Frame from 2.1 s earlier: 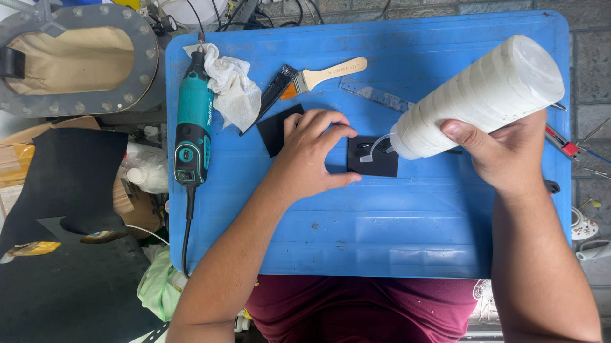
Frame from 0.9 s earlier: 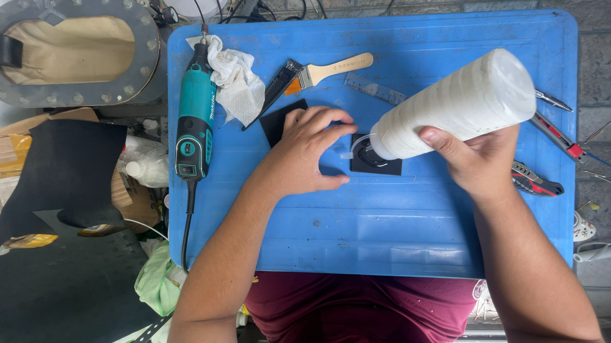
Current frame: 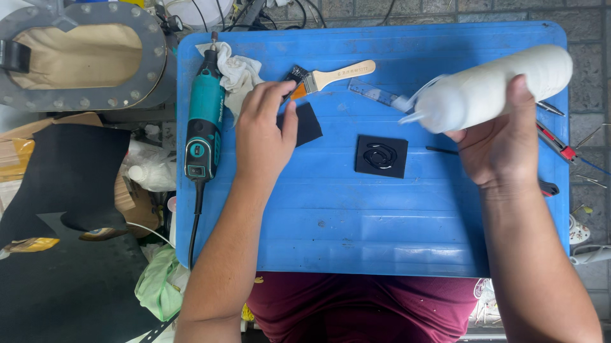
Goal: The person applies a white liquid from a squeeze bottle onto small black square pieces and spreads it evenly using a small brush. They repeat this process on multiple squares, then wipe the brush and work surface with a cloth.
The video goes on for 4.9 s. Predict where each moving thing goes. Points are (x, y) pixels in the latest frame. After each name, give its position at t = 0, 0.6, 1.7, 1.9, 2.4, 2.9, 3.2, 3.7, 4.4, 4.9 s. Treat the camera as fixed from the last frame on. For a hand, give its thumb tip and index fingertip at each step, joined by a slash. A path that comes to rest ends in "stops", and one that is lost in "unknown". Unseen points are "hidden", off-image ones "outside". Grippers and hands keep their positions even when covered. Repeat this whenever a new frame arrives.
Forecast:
white squeeze bottle: (494, 89) (497, 44) stops
small black square piece: (381, 156) (381, 156) (380, 168) (382, 169) (381, 170) (381, 170) (380, 173) (379, 178) stops
small black brush: (289, 84) (286, 78) (463, 149) (406, 176) (459, 153) (460, 150) (465, 154) (464, 162) (440, 163) (458, 163)
left hand: (295, 105)/(293, 86) (286, 77)/(279, 65) (367, 190)/(377, 132) (374, 194)/(374, 146) (371, 195)/(370, 150) (371, 197)/(367, 156) (372, 199)/(365, 158) (393, 205)/(360, 162) (365, 208)/(371, 141) (385, 210)/(363, 153)
right hand: (529, 78)/(475, 72) (567, 36)/(456, 59) (454, 147)/(468, 134) (410, 185)/(413, 172) (446, 149)/(459, 142) (443, 147)/(455, 147) (450, 150)/(462, 148) (450, 155)/(464, 154) (434, 159)/(446, 154) (444, 161)/(457, 157)

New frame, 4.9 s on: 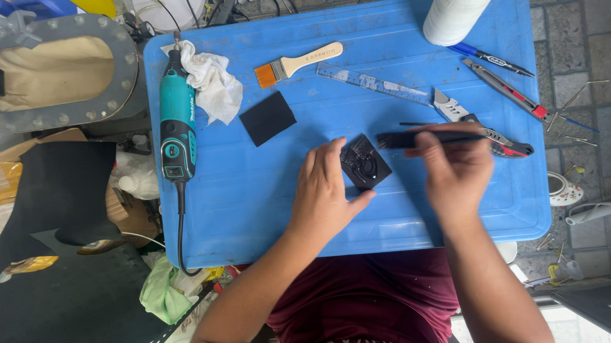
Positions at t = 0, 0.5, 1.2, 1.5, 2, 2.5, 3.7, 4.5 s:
small black brush: (430, 139) (427, 138) (374, 179) (442, 138) (429, 148) (426, 154) (413, 160) (418, 159)
left hand: (373, 194)/(343, 139) (353, 189)/(353, 121) (355, 189)/(347, 130) (357, 190)/(348, 133) (359, 189)/(335, 140) (377, 206)/(340, 134) (371, 191)/(338, 151) (370, 196)/(336, 154)
right hand: (424, 139)/(437, 133) (418, 135)/(427, 130) (378, 202)/(380, 192) (433, 134)/(444, 127) (418, 145)/(427, 138) (419, 154)/(428, 145) (408, 159)/(417, 151) (411, 160)/(422, 149)

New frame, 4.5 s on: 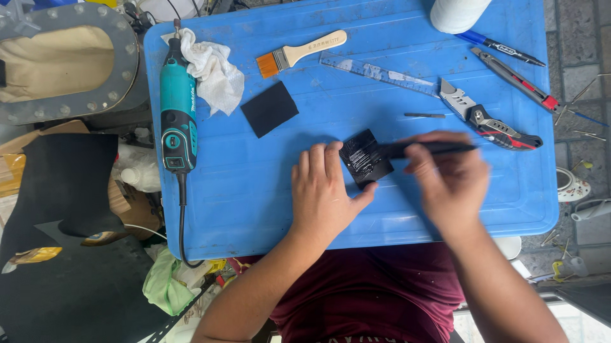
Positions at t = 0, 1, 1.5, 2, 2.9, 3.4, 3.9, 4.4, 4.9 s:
small black square piece: (365, 158) (362, 159) (356, 157) (357, 166) (350, 166) (344, 163) (338, 165) (336, 165) (333, 163)
small black brush: (422, 149) (457, 145) (424, 152) (411, 160) (436, 143) (435, 142) (391, 166) (436, 141) (391, 161)
left hand: (373, 188)/(337, 145) (339, 175)/(347, 137) (345, 185)/(329, 146) (379, 205)/(325, 178) (344, 197)/(331, 145) (358, 188)/(310, 164) (320, 190)/(333, 134) (327, 187)/(319, 146) (352, 190)/(303, 174)
right hand: (414, 150)/(426, 139) (447, 143)/(459, 141) (416, 153)/(425, 146) (408, 159)/(416, 149) (424, 144)/(436, 136) (419, 141)/(428, 137) (389, 166)/(398, 155) (419, 143)/(432, 135) (384, 161)/(393, 153)

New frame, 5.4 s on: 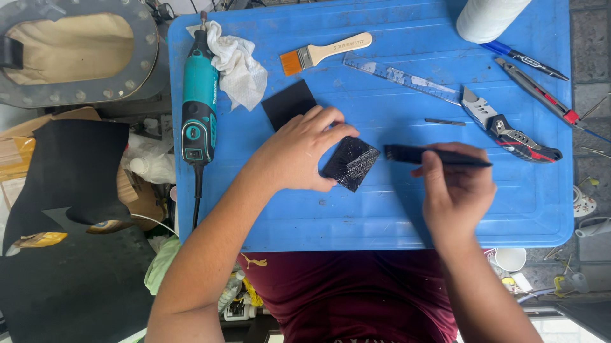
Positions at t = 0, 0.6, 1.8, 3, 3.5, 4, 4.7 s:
small black brush: (436, 156) (438, 151) (371, 120) (393, 102) (396, 147) (436, 149) (436, 152)
left hand: (330, 186)/(354, 136) (355, 186)/(317, 151) (344, 196)/(329, 144) (340, 198)/(325, 148) (362, 195)/(331, 163) (371, 183)/(325, 162) (338, 190)/(328, 149)
right hand: (424, 156)/(436, 148) (424, 151)/(435, 144) (369, 128)/(373, 114) (386, 107)/(394, 99) (391, 145)/(400, 134) (428, 146)/(442, 137) (427, 149)/(443, 142)

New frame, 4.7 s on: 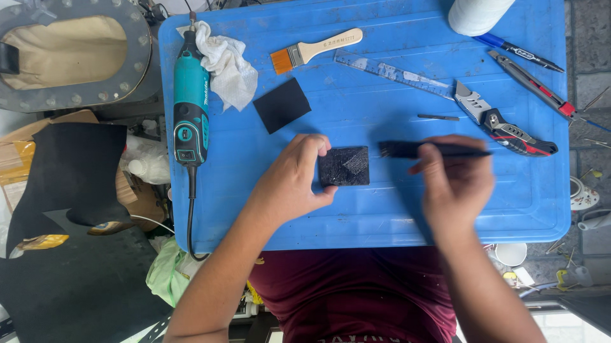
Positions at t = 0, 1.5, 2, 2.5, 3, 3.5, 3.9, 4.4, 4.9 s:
small black square piece: (344, 166) (334, 170) (334, 165) (303, 152) (342, 81) (401, 21) (392, 24) stops
small black square piece: (282, 106) (282, 106) (282, 106) (282, 106) (282, 106) (282, 106) (291, 109) (319, 129) (322, 127)
small black brush: (433, 151) (385, 159) (423, 145) (463, 136) (465, 129) (500, 119) (490, 118) (490, 91) (473, 41)
left hand: (336, 190)/(325, 149) (325, 195)/(321, 152) (348, 190)/(316, 160) (315, 177)/(276, 153) (344, 116)/(317, 64) (418, 42)/outside (300, 129)/(284, 98) (319, 154)/(305, 118) (322, 149)/(306, 114)
right hand: (424, 148)/(440, 141) (378, 162)/(388, 152) (407, 144)/(419, 140) (462, 134)/(473, 128) (466, 112)/(455, 115) (522, 93)/(502, 106) (512, 98)/(504, 85) (583, 20)/(492, 40) (587, 2)/outside

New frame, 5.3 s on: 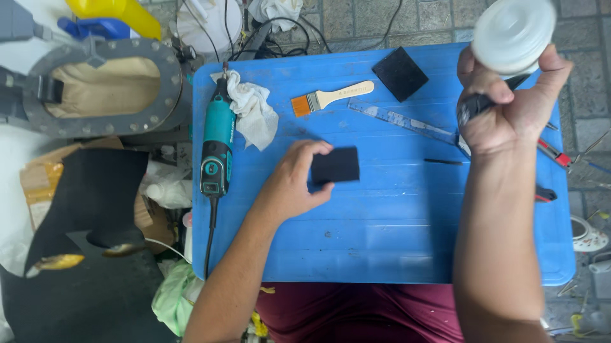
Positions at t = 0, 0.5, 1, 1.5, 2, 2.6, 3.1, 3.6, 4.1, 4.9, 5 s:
white squeeze bottle: (511, 43) (447, 85) (377, 120) (375, 120) (402, 117) (415, 132) (380, 126) (406, 122) (460, 92) (512, 34) (509, 37)
small black square piece: (335, 165) (341, 172) (345, 174) (345, 174) (345, 174) (345, 174) (345, 174) (345, 174) (347, 171) (344, 180) (345, 176)
small black brush: (487, 97) (445, 136) (400, 147) (398, 146) (428, 143) (442, 156) (406, 149) (431, 149) (454, 140) (494, 74) (487, 77)
left hand: (332, 184)/(326, 149) (339, 194)/(328, 150) (327, 195)/(323, 155) (327, 196)/(321, 157) (327, 196)/(324, 156) (325, 195)/(326, 157) (313, 197)/(326, 152) (323, 195)/(325, 155) (330, 191)/(326, 156) (345, 201)/(319, 152) (356, 204)/(321, 160)
right hand: (552, 45)/(508, 33) (440, 115)/(418, 89) (348, 161)/(359, 122) (345, 158)/(360, 119) (372, 150)/(385, 126) (388, 165)/(397, 139) (353, 159)/(368, 124) (380, 155)/(394, 125) (508, 82)/(463, 78) (537, 35)/(451, 63) (545, 38)/(452, 59)

